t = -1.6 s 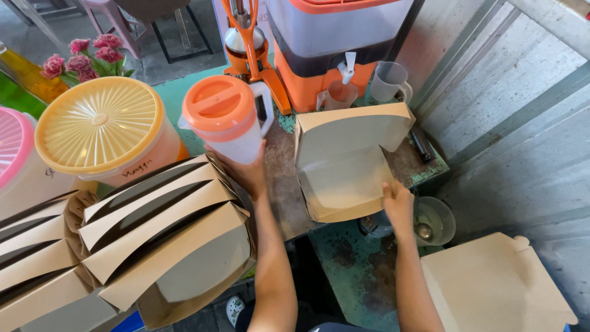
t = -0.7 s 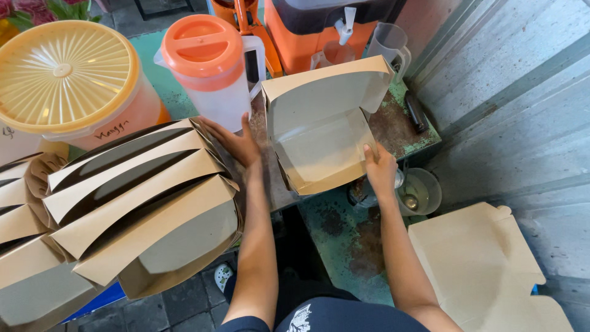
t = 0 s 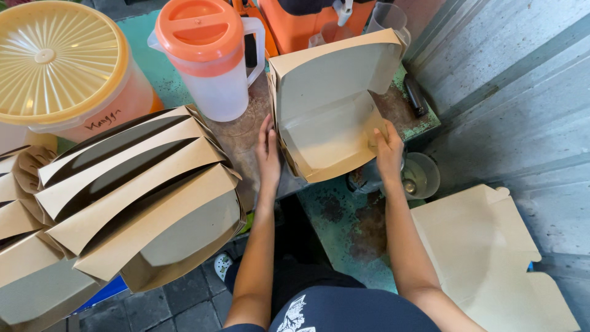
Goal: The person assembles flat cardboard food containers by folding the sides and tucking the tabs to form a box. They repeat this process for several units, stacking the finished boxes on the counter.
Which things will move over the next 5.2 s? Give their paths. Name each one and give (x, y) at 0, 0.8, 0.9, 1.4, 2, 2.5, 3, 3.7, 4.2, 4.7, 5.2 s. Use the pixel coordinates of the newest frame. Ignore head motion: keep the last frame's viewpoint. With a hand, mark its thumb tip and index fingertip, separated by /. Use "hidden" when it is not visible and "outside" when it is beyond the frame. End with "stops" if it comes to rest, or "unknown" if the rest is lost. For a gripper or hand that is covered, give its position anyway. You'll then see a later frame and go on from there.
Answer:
nested open cardboard food boxes: (330, 109) (331, 110) (332, 108) (327, 113) (327, 117) (326, 113) (318, 113) (323, 108) (320, 105) (325, 111) (323, 116)
left hand: (272, 131)/(268, 116) (286, 138)/(282, 132) (286, 141)/(283, 134) (277, 134)/(280, 126) (282, 144)/(278, 128) (280, 146)/(272, 123) (277, 96)/(262, 86) (280, 93)/(280, 90) (280, 91)/(272, 87) (285, 100)/(280, 98) (288, 96)/(278, 94)
right hand: (377, 130)/(376, 120) (392, 129)/(395, 118) (393, 128)/(395, 119) (375, 134)/(379, 120) (373, 146)/(372, 122) (367, 146)/(366, 121) (345, 104)/(355, 86) (346, 76)/(344, 78) (342, 72)/(337, 77) (347, 82)/(341, 86) (348, 86)/(347, 85)

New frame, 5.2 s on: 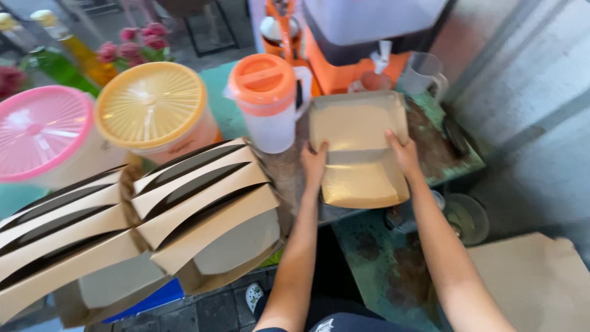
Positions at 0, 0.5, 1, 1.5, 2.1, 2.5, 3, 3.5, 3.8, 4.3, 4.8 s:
nested open cardboard food boxes: (359, 151) (362, 148) (356, 148) (360, 149) (361, 149) (356, 150) (352, 146) (346, 144) stops
plastic pitcher with orange lid: (267, 101) (267, 101) (260, 99) (257, 100) (259, 99) (248, 104) (263, 115) stops
foldable cardboard box blank: (525, 286) (525, 286) (525, 286) (525, 286) (525, 286) (525, 286) (525, 286) (525, 286) (525, 286) outside outside
left hand: (327, 134)/(318, 132) (317, 122)/(300, 107) (273, 120)/(296, 103) (279, 120)/(291, 106) (245, 127)/(263, 110) (243, 134)/(264, 111) (302, 138)/(286, 129) (324, 166)/(294, 149) (362, 194)/(350, 164) (462, 270)/(455, 241) (457, 276)/(456, 244)
right hand: (384, 127)/(384, 126) (391, 128)/(389, 126) (383, 126)/(382, 125) (386, 127)/(385, 127) (384, 128)/(384, 129) (382, 125)/(381, 127) (376, 119)/(375, 125) (395, 145)/(403, 131) (409, 203)/(407, 188) outside outside

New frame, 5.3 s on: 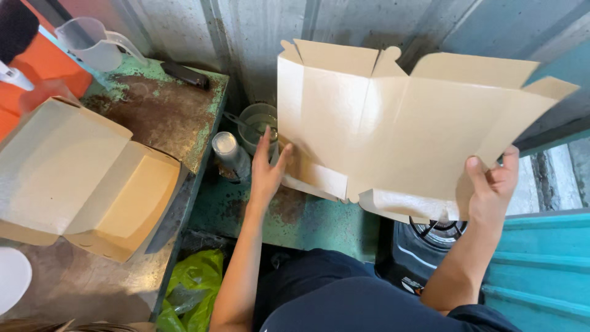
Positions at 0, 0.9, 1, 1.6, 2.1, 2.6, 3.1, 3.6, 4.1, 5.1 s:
foldable cardboard box blank: (396, 129) (135, 316) (110, 331) outside outside (176, 308) (216, 281) (224, 262) (220, 261) (222, 251)
left hand: (291, 146)/(267, 125) (184, 216)/(178, 202) (180, 230)/(177, 204) (190, 211)/(190, 215) (209, 212)/(189, 216) (224, 220)/(217, 219) (236, 223)/(231, 227) (238, 219)/(234, 212) (241, 224)/(240, 217) (235, 220)/(224, 221)
right hand: (471, 157)/(490, 145) (286, 221)/(255, 175) (256, 218)/(235, 183) (266, 210)/(242, 195) (257, 206)/(228, 191) (248, 231)/(231, 211) (247, 209)/(251, 211) (241, 208)/(241, 204) (236, 208)/(241, 202) (256, 209)/(254, 214)

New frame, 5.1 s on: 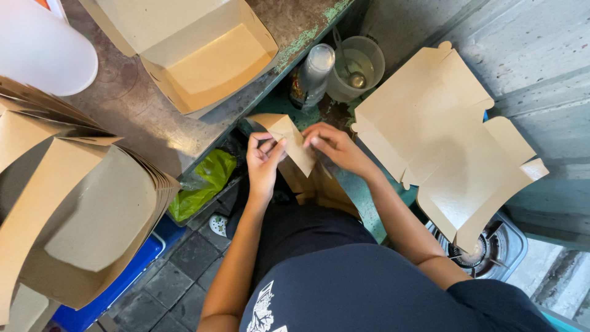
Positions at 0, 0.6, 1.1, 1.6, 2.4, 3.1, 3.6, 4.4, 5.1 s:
foldable cardboard box blank: (300, 164) (291, 163) (286, 171) (284, 173) (278, 170) (291, 180) (321, 161) (306, 155) (293, 166)
left hand: (283, 143)/(272, 137) (293, 167)/(294, 159) (300, 177)/(299, 168) (304, 181)/(300, 171) (305, 183)/(302, 169) (320, 207)/(322, 192) (336, 217)/(343, 201) (247, 144)/(263, 135) (276, 153)/(277, 151)
right hand: (310, 144)/(305, 148) (313, 172)/(315, 167) (311, 162)/(315, 156) (310, 167)/(314, 162) (306, 171)/(309, 167) (322, 199)/(318, 176) (323, 101)/(312, 101) (325, 147)/(331, 138) (301, 155)/(306, 149)

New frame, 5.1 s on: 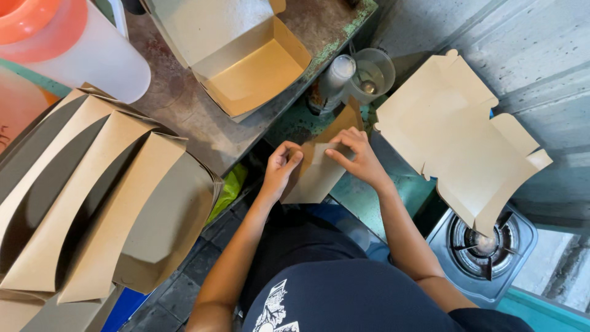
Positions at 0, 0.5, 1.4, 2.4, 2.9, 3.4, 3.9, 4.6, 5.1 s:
foldable cardboard box blank: (318, 166) (318, 167) (308, 156) (331, 142) (334, 159) (337, 163) (334, 166) (336, 161) (333, 169)
left hand: (301, 154)/(301, 153) (303, 161)/(303, 148) (284, 144)/(282, 130) (339, 176)/(338, 169) (344, 185)/(345, 186) (344, 199)/(345, 199) (342, 200)/(345, 200) (341, 199)/(343, 189) (339, 215)/(338, 205)
right hand: (327, 154)/(331, 149) (320, 156)/(312, 142) (329, 135)/(322, 119) (341, 193)/(349, 180) (349, 206)/(360, 201) (359, 208)/(364, 208) (359, 210)/(363, 212) (352, 208)/(357, 208) (356, 189)/(351, 192)

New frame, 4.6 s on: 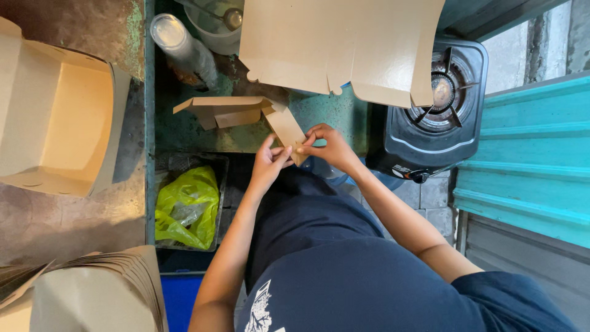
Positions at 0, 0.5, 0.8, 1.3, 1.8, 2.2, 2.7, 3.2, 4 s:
foldable cardboard box blank: (258, 118) (261, 129) (256, 136) (252, 143) (253, 145) (255, 147) (253, 146) (254, 141) (253, 154)
left hand: (289, 149)/(286, 136) (296, 165)/(290, 156) (286, 154)/(284, 146) (282, 154)/(282, 149) (283, 152)/(282, 148) (283, 154)/(278, 146) (285, 150)/(285, 149) (289, 149)/(287, 148) (234, 145)/(230, 135)
right hand: (301, 152)/(307, 148) (293, 133)/(293, 136) (294, 135)/(297, 132) (294, 135)/(299, 133) (289, 145)/(293, 139) (290, 143)/(297, 139) (295, 134)/(296, 134) (295, 138)/(298, 134) (280, 154)/(264, 138)

